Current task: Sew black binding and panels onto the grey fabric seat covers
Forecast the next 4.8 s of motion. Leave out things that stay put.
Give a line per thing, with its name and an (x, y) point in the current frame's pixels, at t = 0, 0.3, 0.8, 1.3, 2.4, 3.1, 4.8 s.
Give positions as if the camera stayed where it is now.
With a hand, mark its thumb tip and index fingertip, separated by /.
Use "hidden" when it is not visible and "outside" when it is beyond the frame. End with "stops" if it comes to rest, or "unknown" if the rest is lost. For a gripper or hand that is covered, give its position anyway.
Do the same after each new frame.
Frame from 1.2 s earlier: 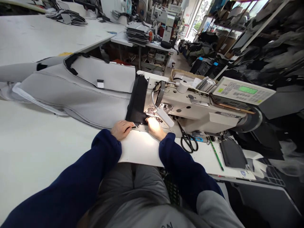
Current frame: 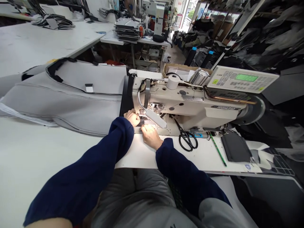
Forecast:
grey and black seat cover: (74, 98) (75, 98) (74, 99) (76, 95) (77, 97) hidden outside
left hand: (138, 118)/(138, 120) (138, 116)/(139, 112) (135, 125)/(140, 119) (134, 118)/(139, 115) (129, 102)/(127, 100) unknown
right hand: (145, 133)/(142, 132) (145, 133)/(142, 132) (144, 131)/(142, 132) (144, 129)/(141, 128) (144, 126)/(144, 129) (143, 125)/(141, 127) (120, 133)/(122, 129)

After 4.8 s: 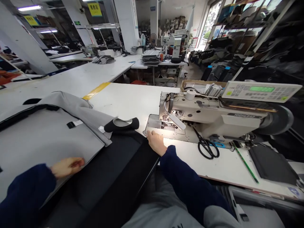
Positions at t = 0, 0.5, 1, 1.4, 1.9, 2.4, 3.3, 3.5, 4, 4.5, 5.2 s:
grey and black seat cover: (64, 155) (67, 153) (63, 153) (68, 149) (69, 150) (67, 149) (66, 151) (68, 148) (90, 145) (92, 144) (101, 139)
right hand: (147, 135)/(148, 132) (139, 144)/(141, 137) (128, 139)/(134, 136) (141, 130)/(140, 130) (126, 150)/(120, 151) (139, 145)/(136, 139) (139, 150)/(132, 146) (139, 151)/(131, 146) (156, 150)/(152, 142) (159, 150)/(155, 143) (153, 143)/(152, 143)

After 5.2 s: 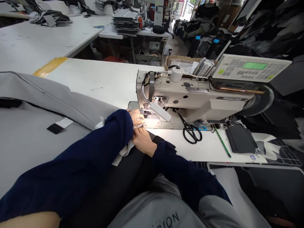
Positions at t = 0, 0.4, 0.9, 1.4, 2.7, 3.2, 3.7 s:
left hand: (143, 120)/(143, 119) (138, 120)/(140, 119) (138, 120)/(139, 119) (137, 120)/(137, 119) (137, 120)/(138, 119) (139, 121)/(140, 120) (139, 120)/(140, 120)
right hand: (135, 135)/(134, 135) (136, 142)/(130, 135) (140, 137)/(134, 133) (139, 124)/(140, 121) (143, 123)/(142, 125) (144, 124)/(143, 122) (144, 129)/(142, 128)

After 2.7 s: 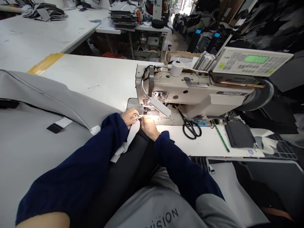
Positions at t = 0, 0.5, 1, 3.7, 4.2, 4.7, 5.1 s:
grey and black seat cover: (55, 146) (56, 146) (57, 144) (72, 136) (70, 137) stops
left hand: (137, 117)/(138, 116) (139, 118)/(140, 117) (139, 117)/(140, 117) (144, 109)/(141, 111) (144, 109)/(142, 110) (142, 120)/(145, 117) (142, 118)/(145, 118)
right hand: (143, 120)/(142, 122) (144, 120)/(143, 119) (144, 126)/(142, 125) (149, 114)/(148, 114) unknown

